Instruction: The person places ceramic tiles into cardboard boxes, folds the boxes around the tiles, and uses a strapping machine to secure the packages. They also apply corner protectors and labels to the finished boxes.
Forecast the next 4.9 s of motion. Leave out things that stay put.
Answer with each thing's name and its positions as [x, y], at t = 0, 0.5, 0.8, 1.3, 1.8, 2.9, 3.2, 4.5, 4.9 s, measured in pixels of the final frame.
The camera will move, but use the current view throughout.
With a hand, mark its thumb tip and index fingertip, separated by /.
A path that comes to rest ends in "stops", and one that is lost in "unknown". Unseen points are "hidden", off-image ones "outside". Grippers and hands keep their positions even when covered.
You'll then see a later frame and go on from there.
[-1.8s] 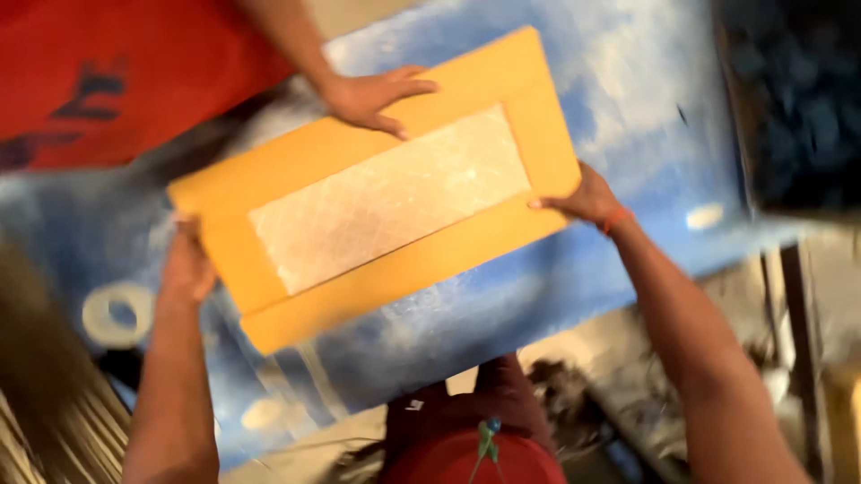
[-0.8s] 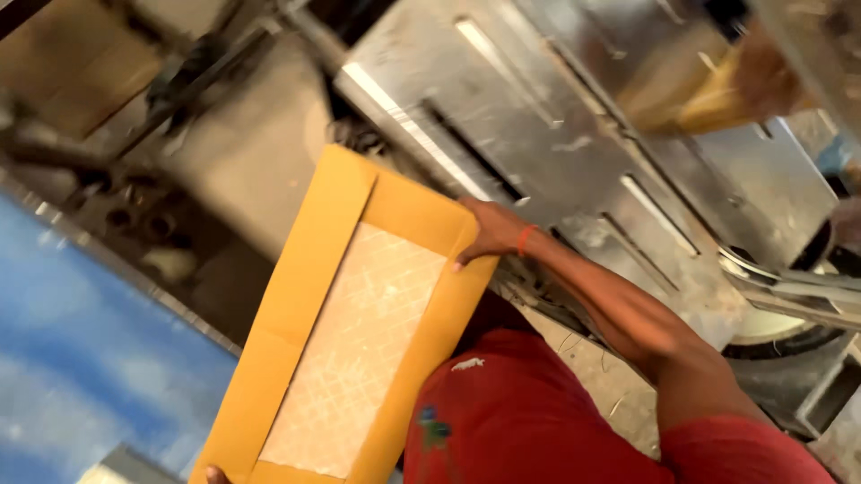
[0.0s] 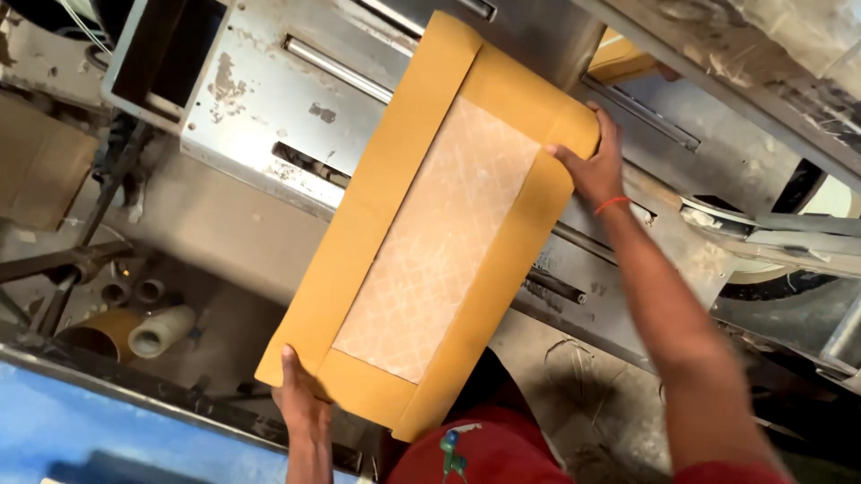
yellow cardboard tile box with open face showing tile: [433, 235] [499, 251] [491, 200] [509, 246] [492, 345] [435, 447] [453, 378] [421, 219] [388, 216]
left hand: [287, 352]/[290, 340] [318, 331]/[280, 300] [416, 155]/[392, 101] [503, 259]/[431, 177] [497, 265]/[442, 183] [434, 280]/[362, 227] [304, 354]/[322, 332] [381, 191]/[368, 200] [380, 199]/[356, 212]
right hand: [544, 158]/[581, 110] [562, 123]/[601, 91] [558, 124]/[598, 94] [545, 165]/[587, 142] unknown

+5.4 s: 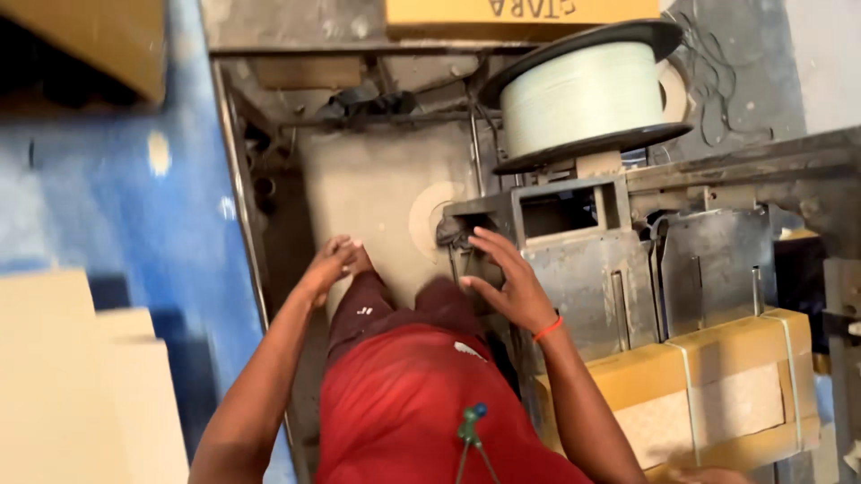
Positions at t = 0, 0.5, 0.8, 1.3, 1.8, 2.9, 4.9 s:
yellow TARA printed tile box: [522, 13] outside outside outside outside outside outside
left hand: [361, 245]/[356, 240] outside outside outside outside outside outside
right hand: [469, 279]/[473, 239] outside [632, 18]/[635, 48] [643, 11]/[644, 39] outside/[646, 37] outside/[649, 32] outside/[628, 15]

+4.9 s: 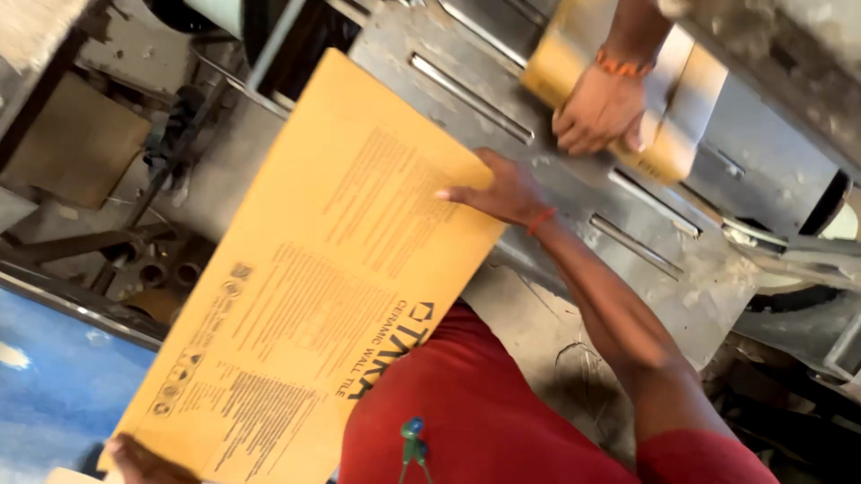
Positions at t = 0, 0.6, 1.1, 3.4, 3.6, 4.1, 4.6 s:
yellow TARA printed tile box: [307, 289] [522, 414] [562, 406] [570, 394] [569, 395] [567, 395] [550, 366]
left hand: [111, 476]/[143, 437] [382, 471]/[387, 452] [440, 479]/[421, 466] [455, 473]/[450, 451] [456, 475]/[448, 451] [451, 475]/[447, 447] [459, 480]/[452, 452]
right hand: [444, 195]/[462, 157] [642, 380]/[652, 345] [666, 350]/[707, 317] outside [653, 475]/[646, 465] outside/[520, 470] [520, 467]/[502, 449]

